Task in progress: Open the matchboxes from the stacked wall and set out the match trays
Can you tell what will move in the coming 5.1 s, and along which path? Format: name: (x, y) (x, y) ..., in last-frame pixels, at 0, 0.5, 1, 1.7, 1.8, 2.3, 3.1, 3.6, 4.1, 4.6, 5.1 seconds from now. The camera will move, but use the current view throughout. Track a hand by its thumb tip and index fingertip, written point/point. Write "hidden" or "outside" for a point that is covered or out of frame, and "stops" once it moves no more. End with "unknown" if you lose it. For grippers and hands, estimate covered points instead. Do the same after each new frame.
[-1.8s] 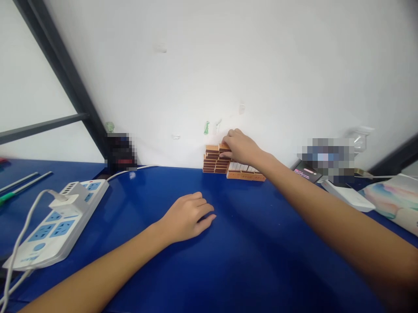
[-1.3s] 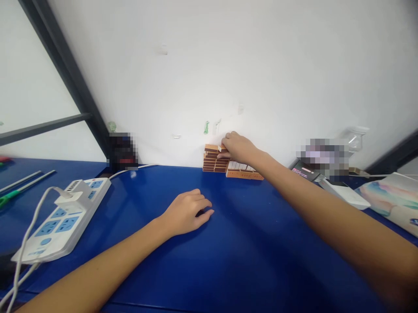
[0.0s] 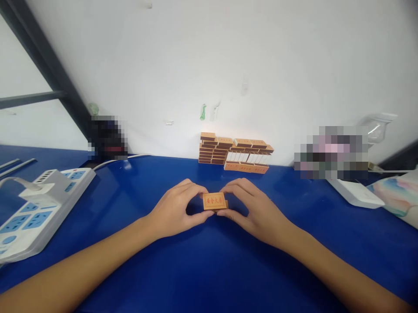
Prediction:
orange matchbox sleeve: (214, 201) (213, 197) (240, 180) (234, 181) (234, 181) (234, 181) (234, 181) (235, 179) (243, 183) (252, 186) (252, 186)
orange matchbox sleeve: (217, 209) (217, 209) (217, 209) (218, 208) (215, 208) (216, 201) (238, 179) (246, 179) (245, 178) (254, 180) (254, 180)
white tray of matches: hidden hidden hidden hidden hidden (201, 204) (212, 215) (213, 217) (212, 221) (211, 222) (210, 218)
left hand: (211, 213)/(210, 198) (210, 206)/(209, 190) (208, 200)/(204, 185) (208, 216)/(210, 193) (212, 219)/(213, 200) (213, 212)/(212, 195) (216, 226)/(219, 209) (217, 229)/(219, 211) (218, 234)/(221, 218) (216, 234)/(221, 210) (212, 228)/(218, 205)
right hand: (221, 211)/(220, 197) (220, 201)/(217, 200) (244, 177)/(248, 186) (220, 217)/(224, 207) (219, 216)/(220, 204) (219, 199)/(220, 209) (238, 170)/(248, 177) (239, 183)/(243, 180) (236, 182)/(242, 180) (223, 154)/(223, 148) (207, 147)/(210, 140)

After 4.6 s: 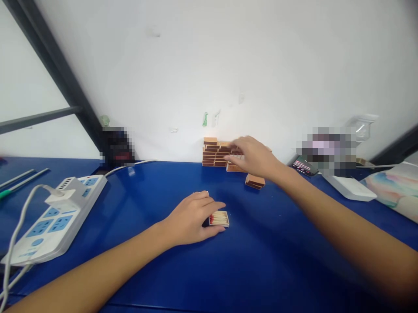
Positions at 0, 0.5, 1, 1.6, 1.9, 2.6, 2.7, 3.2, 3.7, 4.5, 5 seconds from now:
orange matchbox sleeve: (210, 140) (209, 139) (210, 137) (231, 187) (235, 189) (222, 191) (223, 192) (259, 173) stops
orange matchbox sleeve: (210, 144) (209, 145) (209, 144) (232, 193) (235, 194) (237, 192) (237, 192) (238, 191) (238, 190) (226, 191) (254, 167)
white tray of matches: (219, 219) (217, 215) (218, 215) (218, 210) stops
white tray of matches: hidden hidden hidden hidden hidden (209, 196) (211, 197) (226, 218) (224, 230) (226, 222) (226, 222)
left hand: (224, 229)/(227, 206) (220, 223)/(224, 202) (219, 224)/(224, 202) (212, 197)/(214, 182) (214, 199)/(215, 185) (218, 201)/(217, 190) (220, 203)/(217, 189) (226, 227)/(228, 210) (227, 241)/(232, 219) (220, 201)/(221, 186) (219, 202)/(217, 188)
right hand: (226, 156)/(226, 151) (210, 151)/(213, 144) (209, 154)/(210, 144) (228, 200)/(236, 189) (235, 199)/(236, 187) (225, 193)/(224, 194) (226, 191)/(228, 197) (263, 168)/(270, 174) (239, 193)/(243, 187) (226, 200)/(224, 198) (257, 166)/(261, 173)

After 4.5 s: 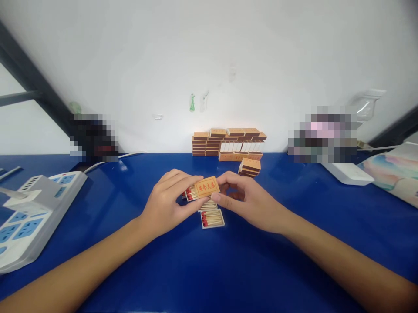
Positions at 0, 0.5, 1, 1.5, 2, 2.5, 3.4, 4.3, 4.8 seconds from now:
orange matchbox sleeve: (248, 173) (248, 173) (248, 173) (248, 173) (247, 174) (247, 173) (268, 158) (266, 155) (266, 155)
orange matchbox sleeve: (250, 169) (250, 169) (250, 169) (250, 169) (248, 170) (248, 170) (270, 154) (267, 152) (267, 151)
orange matchbox sleeve: (251, 163) (251, 163) (251, 163) (251, 163) (250, 166) (250, 167) (271, 151) (269, 148) (269, 148)
orange matchbox sleeve: (207, 186) (243, 155) (253, 159) (252, 160) (252, 161) (251, 162) (273, 146) stops
white tray of matches: (193, 192) (199, 190) (200, 224) (194, 230) (190, 228) stops
left hand: (206, 196)/(206, 179) (206, 197)/(203, 182) (204, 231)/(209, 220) (195, 239)/(197, 227) (192, 236)/(190, 225) stops
right hand: (211, 195)/(211, 193) (248, 155)/(252, 163) (261, 158)/(267, 167) (259, 160)/(256, 153) (246, 171)/(242, 157) (242, 176)/(243, 166) (270, 162)/(278, 146) (261, 155)/(270, 152) (262, 155)/(270, 145)

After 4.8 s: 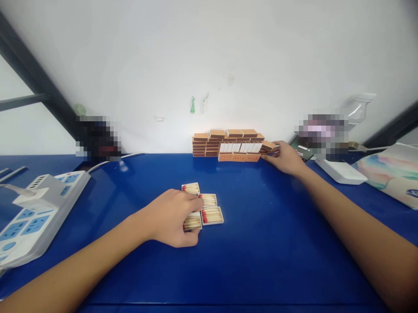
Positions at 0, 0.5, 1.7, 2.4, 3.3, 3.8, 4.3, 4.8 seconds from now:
orange matchbox sleeve: (201, 135) (201, 135) (201, 135) (201, 135) (195, 139) (226, 137) (239, 164) (214, 190)
orange matchbox sleeve: hidden hidden (196, 142) (196, 142) (194, 143) (224, 144) (237, 172) (232, 168)
orange matchbox sleeve: hidden hidden (196, 146) (196, 146) (195, 148) (224, 151) (236, 177) hidden
orange matchbox sleeve: (217, 131) (217, 131) (211, 136) (219, 130) (228, 176) stops
orange matchbox: hidden hidden (211, 141) (220, 137) (227, 180) stops
left hand: (195, 229)/(191, 220) (194, 230)/(190, 220) (202, 240)/(192, 218) (209, 232)/(193, 207) (207, 208)/(195, 198) (208, 210)/(193, 200) (207, 203)/(201, 188) (210, 203)/(208, 181)
right hand: (260, 155)/(268, 145) (265, 150)/(268, 147) (212, 148)/(217, 140) (214, 150)/(224, 143) (192, 152)/(197, 141) (217, 165)/(233, 153) (233, 175)/(233, 162) (212, 199)/(203, 180)

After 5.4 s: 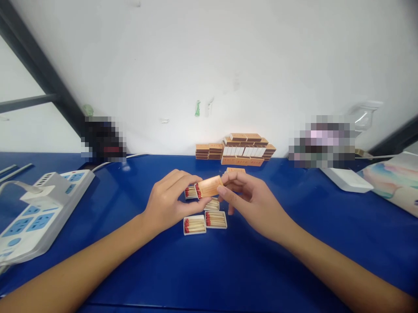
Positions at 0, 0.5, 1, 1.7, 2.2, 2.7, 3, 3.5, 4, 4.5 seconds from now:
orange matchbox sleeve: (210, 186) (216, 189) (294, 138) (275, 144) stops
orange matchbox sleeve: (236, 170) (236, 170) (236, 170) (236, 170) (237, 173) (214, 187) (215, 186) (287, 132) (277, 139) (274, 140)
white tray of matches: (199, 190) (204, 191) (209, 185) (188, 173) (195, 178) stops
white tray of matches: hidden hidden hidden hidden hidden hidden (199, 191) (188, 166) (171, 162) (170, 165)
left hand: (209, 195)/(204, 184) (211, 201)/(211, 180) (207, 194)/(203, 177) (189, 176)/(185, 168) (201, 186)/(199, 175) (211, 199)/(210, 180) (210, 197)/(211, 179) (191, 173)/(185, 160) (175, 164)/(167, 160) (175, 167)/(168, 163)
right hand: (217, 189)/(219, 188) (219, 182)/(222, 191) (297, 134)/(300, 137) (278, 143)/(279, 145) (234, 182)/(234, 170) (216, 199)/(217, 179) (214, 193)/(215, 191) (285, 134)/(294, 135) (278, 141)/(281, 144) (273, 143)/(274, 145)

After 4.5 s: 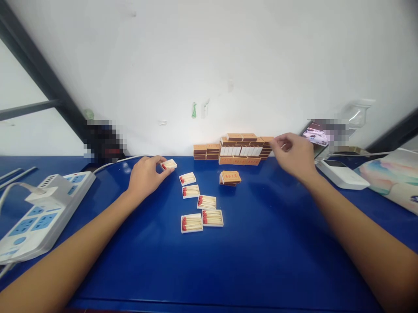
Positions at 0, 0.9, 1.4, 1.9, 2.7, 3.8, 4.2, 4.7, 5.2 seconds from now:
orange matchbox sleeve: (231, 177) (204, 184) (212, 181) (286, 149) (274, 156) stops
orange matchbox sleeve: (229, 181) (229, 181) (229, 181) (229, 181) (229, 181) (209, 191) (204, 184) (204, 188) (210, 182)
white tray of matches: hidden hidden (198, 185) (197, 179) (196, 179) (196, 194) hidden hidden hidden
left hand: (173, 167)/(166, 163) (203, 195)/(205, 177) (204, 195)/(202, 175) (200, 186)/(197, 171) (200, 187)/(197, 172) (209, 202)/(208, 183) (206, 195)/(205, 178) (207, 199)/(206, 181) (206, 197)/(202, 177)
right hand: (268, 143)/(269, 145) (211, 194)/(213, 179) (215, 177)/(220, 186) (291, 147)/(292, 149) (279, 157)/(277, 159) (216, 200)/(211, 185) (209, 193)/(209, 188) (207, 193)/(212, 198) (215, 180)/(219, 188)

